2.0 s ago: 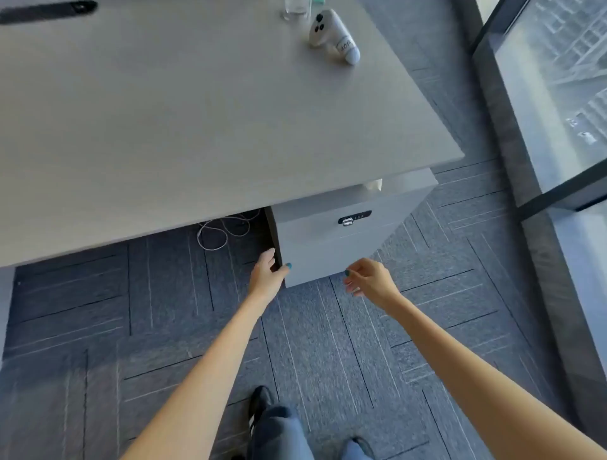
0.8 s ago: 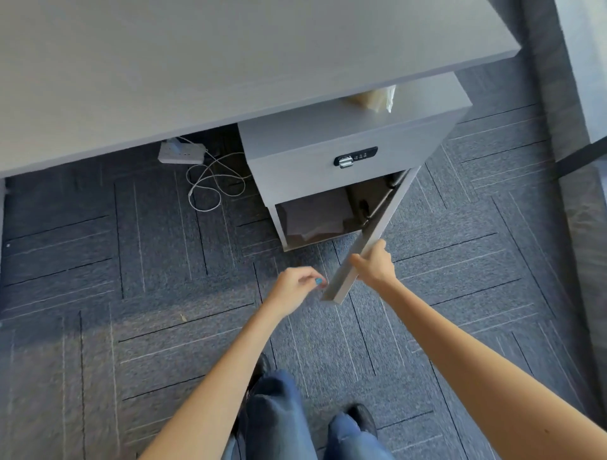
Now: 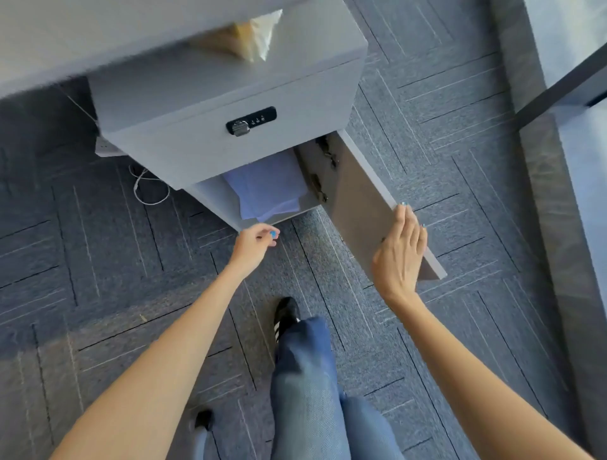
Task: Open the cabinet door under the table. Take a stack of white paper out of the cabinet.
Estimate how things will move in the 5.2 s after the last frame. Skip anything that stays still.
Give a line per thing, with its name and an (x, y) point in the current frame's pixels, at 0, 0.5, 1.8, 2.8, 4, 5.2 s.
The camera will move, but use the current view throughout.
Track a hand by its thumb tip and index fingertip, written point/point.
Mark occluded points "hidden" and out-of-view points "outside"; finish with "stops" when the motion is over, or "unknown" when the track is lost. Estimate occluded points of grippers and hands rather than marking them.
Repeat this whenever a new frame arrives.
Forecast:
stack of white paper: (267, 185) (267, 185) (268, 182) (269, 185) (262, 203) outside
left hand: (269, 235)/(276, 235) (279, 207)/(283, 206) (261, 199)/(253, 200) (266, 202)/(261, 201) (244, 222)/(238, 211) outside
right hand: (393, 250)/(403, 209) (326, 224)/(312, 200) (294, 208)/(290, 193) (302, 200)/(305, 194) (281, 202)/(298, 199) outside/(251, 388)

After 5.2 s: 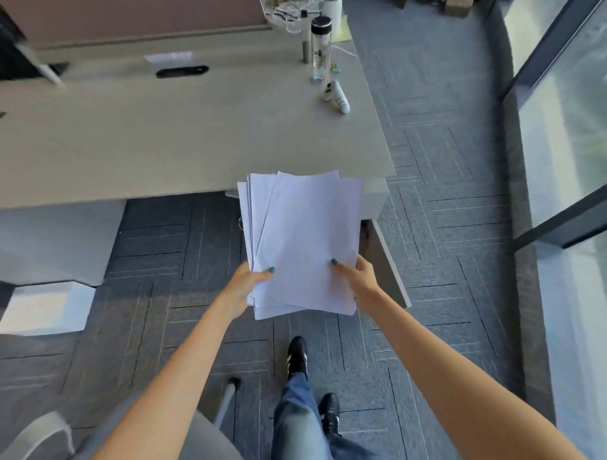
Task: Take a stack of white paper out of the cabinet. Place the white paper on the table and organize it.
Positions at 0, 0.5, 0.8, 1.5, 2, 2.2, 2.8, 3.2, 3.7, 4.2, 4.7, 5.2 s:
stack of white paper: (302, 243) (274, 142) (288, 110) (263, 69) (249, 85) (246, 88) (245, 76) (243, 70) (243, 75) (235, 84) (228, 102) (234, 109)
left hand: (277, 271)/(273, 260) (246, 173)/(249, 165) (263, 114)/(267, 121) (246, 82)/(242, 79) (228, 94)/(221, 79) (224, 89)/(221, 75) (226, 69)/(227, 58) (190, 13)/(207, 50) (219, 63)/(225, 49) (212, 47)/(216, 44) (210, 68)/(209, 73) (210, 82)/(205, 83)
right hand: (332, 264)/(335, 257) (318, 161)/(318, 155) (325, 122)/(325, 119) (298, 99)/(296, 89) (274, 94)/(278, 99) (267, 86)/(267, 82) (262, 74)/(262, 67) (262, 77)/(263, 67) (260, 65)/(258, 59) (248, 53)/(247, 55) (243, 75)/(243, 81) (256, 84)/(255, 78)

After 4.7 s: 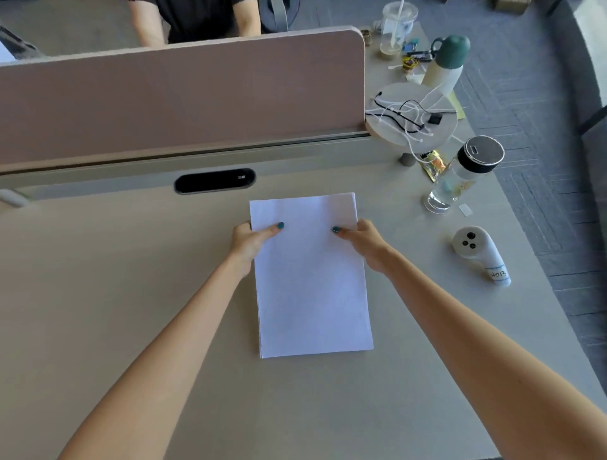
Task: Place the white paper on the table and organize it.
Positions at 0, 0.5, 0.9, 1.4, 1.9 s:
stack of white paper: (310, 275) (309, 264) stops
left hand: (283, 225)/(277, 227) (268, 214)/(260, 217) (255, 228)/(252, 229) (247, 310)/(255, 290) (247, 309)/(252, 284)
right hand: (336, 233)/(332, 235) (343, 220)/(344, 217) (342, 227)/(353, 216) (352, 299)/(361, 274) (348, 299)/(361, 267)

